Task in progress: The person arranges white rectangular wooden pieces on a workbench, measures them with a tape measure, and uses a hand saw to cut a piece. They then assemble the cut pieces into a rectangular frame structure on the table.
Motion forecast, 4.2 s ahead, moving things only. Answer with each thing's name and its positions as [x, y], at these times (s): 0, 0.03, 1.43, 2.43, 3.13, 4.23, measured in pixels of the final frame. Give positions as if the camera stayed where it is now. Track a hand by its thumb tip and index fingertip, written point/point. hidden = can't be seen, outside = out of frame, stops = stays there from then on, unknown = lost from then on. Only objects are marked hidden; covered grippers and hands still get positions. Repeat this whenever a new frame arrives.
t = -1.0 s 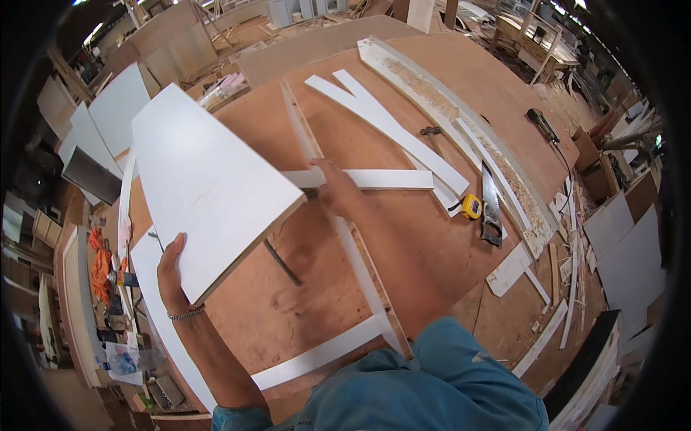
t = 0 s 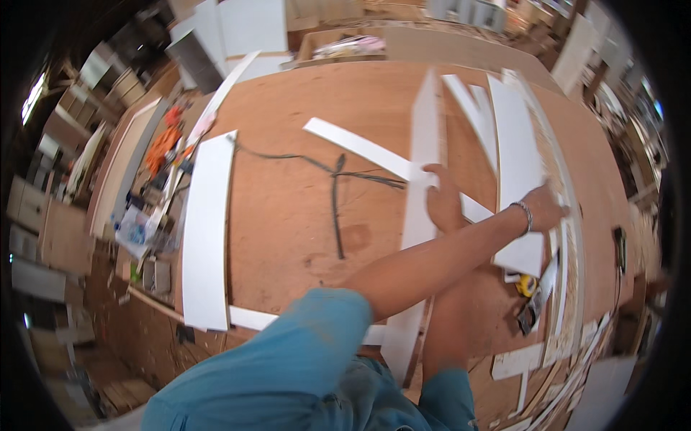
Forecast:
white side panel with notched wooden edge: [421, 221] [420, 217] [406, 211] [419, 224] [398, 230] [394, 246]
white side panel: [206, 228] [206, 228] [206, 228] [196, 221] [221, 216] [212, 212]
narrow white strip: [391, 162] [391, 162] [331, 158] [355, 149] stops
left hand: [541, 204]/[537, 187] [535, 192]/[532, 174] [291, 186]/[272, 169] [172, 239]/[167, 256] [206, 266]/[196, 255] [191, 241]/[178, 243]
right hand: [433, 193]/[428, 172] [435, 194]/[430, 173] [423, 198]/[416, 178] [431, 193]/[423, 174] [408, 271]/[427, 228] [407, 302]/[431, 267]

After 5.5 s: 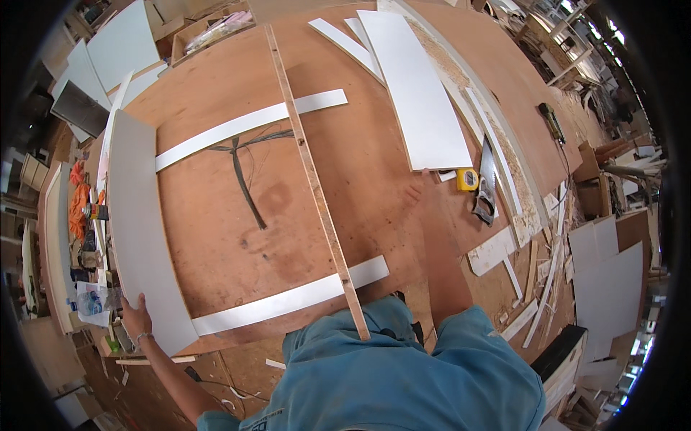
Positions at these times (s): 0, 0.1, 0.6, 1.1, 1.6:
wide white board: [417, 88] [418, 88] [451, 73] [425, 64] [425, 64]
white side panel: [138, 237] [138, 237] [139, 235] [141, 236] [143, 257]
long narrow white strip: [350, 46] [350, 46] [350, 46] [385, 72] [188, 195]
left hand: [139, 295]/[120, 295] [139, 295]/[120, 296] [141, 296]/[120, 296] [143, 299]/[129, 298] [170, 346]/[158, 341]
right hand: [421, 172]/[418, 176] [425, 164]/[423, 167] [460, 140]/[472, 132] [413, 142]/[431, 128] [344, 262]/[328, 213]

